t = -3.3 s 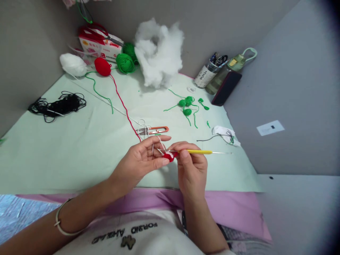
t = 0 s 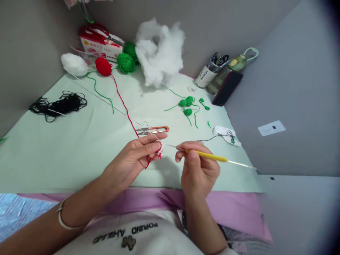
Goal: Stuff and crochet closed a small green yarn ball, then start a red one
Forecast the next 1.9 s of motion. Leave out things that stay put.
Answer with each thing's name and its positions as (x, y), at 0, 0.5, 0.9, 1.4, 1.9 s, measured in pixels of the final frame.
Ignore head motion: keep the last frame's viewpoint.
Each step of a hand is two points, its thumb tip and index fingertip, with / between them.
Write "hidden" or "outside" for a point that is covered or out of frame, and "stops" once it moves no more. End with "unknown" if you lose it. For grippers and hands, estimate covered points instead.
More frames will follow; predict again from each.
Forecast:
yellow-handled crochet hook: (209, 156) (199, 156) (200, 149) (210, 153) (204, 179)
small red and white crochet piece: (160, 149) (167, 152) stops
left hand: (164, 146)/(168, 137) (170, 153)/(165, 133) (168, 149)/(168, 134) (165, 149)/(166, 136) (169, 153)/(164, 133)
right hand: (187, 150)/(179, 147) (179, 149)/(174, 147) (184, 145)/(178, 147) (191, 151)/(181, 151) (175, 162)/(167, 155)

